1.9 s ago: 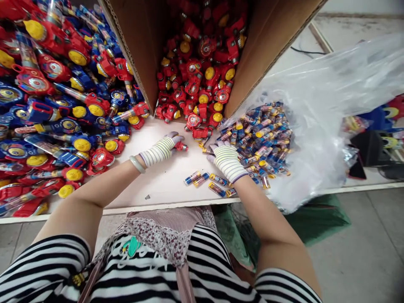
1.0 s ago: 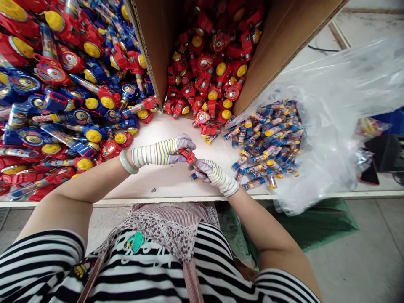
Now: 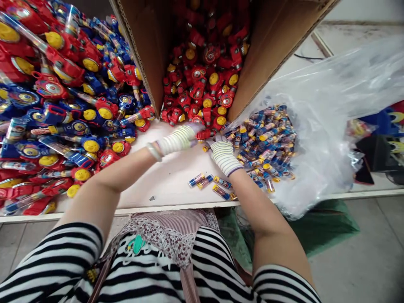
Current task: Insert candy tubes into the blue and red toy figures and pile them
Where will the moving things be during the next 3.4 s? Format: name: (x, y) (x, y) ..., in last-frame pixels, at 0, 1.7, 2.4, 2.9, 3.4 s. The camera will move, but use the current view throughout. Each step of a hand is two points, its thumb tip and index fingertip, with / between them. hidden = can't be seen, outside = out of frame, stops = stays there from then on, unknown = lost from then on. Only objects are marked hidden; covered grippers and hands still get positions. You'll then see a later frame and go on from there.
red toy figure: hidden (197, 129) (200, 130) (171, 136) (167, 144)
candy tube: (196, 180) (196, 180) (192, 155) (191, 153) (188, 162)
right hand: (209, 149)/(208, 143) (190, 151)/(189, 145) (197, 157)/(195, 152) (190, 158)/(189, 152) (183, 156)/(181, 166)

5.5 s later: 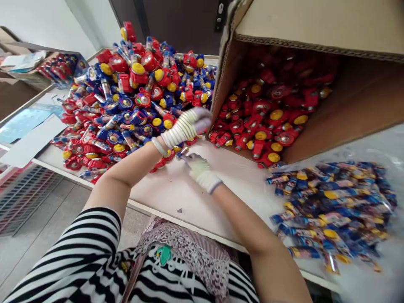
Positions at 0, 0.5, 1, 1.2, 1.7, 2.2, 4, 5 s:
red toy figure: hidden (221, 151) (213, 159) (208, 172) (205, 182) (211, 176) hidden hidden
candy tube: (182, 154) (195, 169) (209, 185) (232, 182) (221, 202) (223, 195) hidden hidden
red toy figure: hidden hidden (231, 171) (231, 171) (231, 171) (231, 171) hidden (224, 177)
candy tube: hidden hidden hidden hidden hidden hidden (243, 194) (234, 203)
left hand: (218, 124)/(222, 116) (232, 160)/(229, 147) (214, 167)/(219, 156) (211, 178)/(215, 169) (213, 185)/(213, 185) (220, 170)/(216, 174) unknown

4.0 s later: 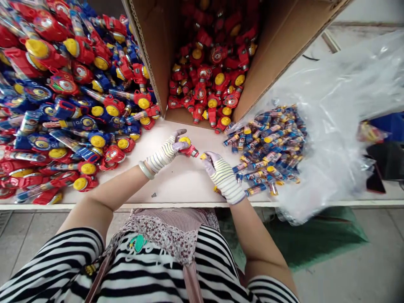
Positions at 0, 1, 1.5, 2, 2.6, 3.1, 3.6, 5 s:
candy tube: (207, 159) (198, 169) (173, 156) hidden hidden hidden hidden hidden
red toy figure: hidden hidden hidden hidden (198, 139) (186, 144) (188, 152) hidden
candy tube: hidden hidden hidden hidden (231, 150) (202, 156) (202, 170) hidden
right hand: (206, 160)/(205, 154) (195, 158)/(190, 172) (177, 156)/(172, 156) (258, 129)/(261, 120) (230, 154)/(229, 146) (200, 159)/(199, 153) (202, 157)/(193, 171) (222, 146)/(228, 140)

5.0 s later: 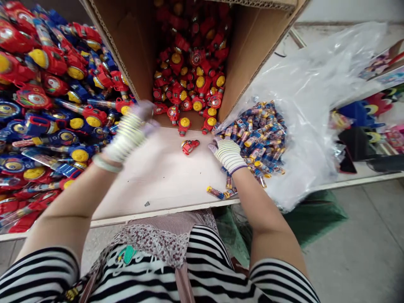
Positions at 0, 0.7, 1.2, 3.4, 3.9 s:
red toy figure: (190, 146) (171, 154) (168, 153) hidden hidden
candy tube: (215, 143) (193, 161) (187, 169) hidden hidden
red toy figure: (184, 125) (184, 125) (184, 125) (182, 140) (173, 148)
candy tube: hidden hidden hidden (207, 159) (195, 159)
left hand: (172, 133)/(168, 131) (181, 145)/(178, 147) (184, 149)/(178, 149) (189, 141)/(187, 131) (180, 143)/(179, 144)
right hand: (210, 146)/(215, 139) (186, 164)/(188, 159) (182, 160)/(179, 169) (205, 161)/(204, 156) (191, 162)/(192, 157)

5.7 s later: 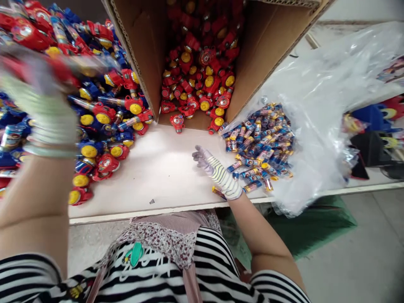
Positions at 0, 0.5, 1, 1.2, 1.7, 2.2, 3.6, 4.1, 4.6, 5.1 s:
red toy figure: (177, 122) (178, 121) (179, 142) (175, 145) (178, 150) (177, 151) outside hidden hidden hidden
candy tube: hidden hidden (197, 158) (194, 158) (196, 162) (191, 166) (27, 9) hidden hidden hidden
red toy figure: hidden hidden (184, 116) (184, 116) (184, 116) (184, 116) (184, 116) (186, 117) (186, 130) (186, 149)
candy tube: hidden hidden hidden hidden hidden hidden hidden hidden (236, 136) (209, 159)
right hand: (192, 160)/(189, 150) (241, 144)/(257, 135) (194, 159)/(193, 153) (190, 159)/(192, 154) (189, 165)/(191, 165) (186, 165)/(188, 165) (196, 152)/(185, 147) (199, 163)/(196, 161) (232, 137)/(241, 128) (209, 164)/(207, 155)

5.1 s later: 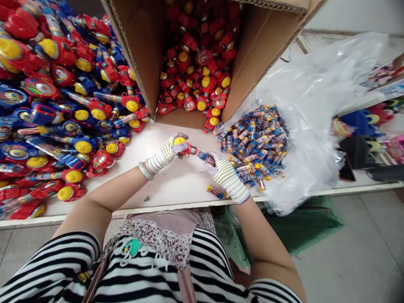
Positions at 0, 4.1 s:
left hand: (190, 144)/(187, 139) (197, 105)/(191, 92)
right hand: (205, 162)/(203, 154) (211, 125)/(211, 111)

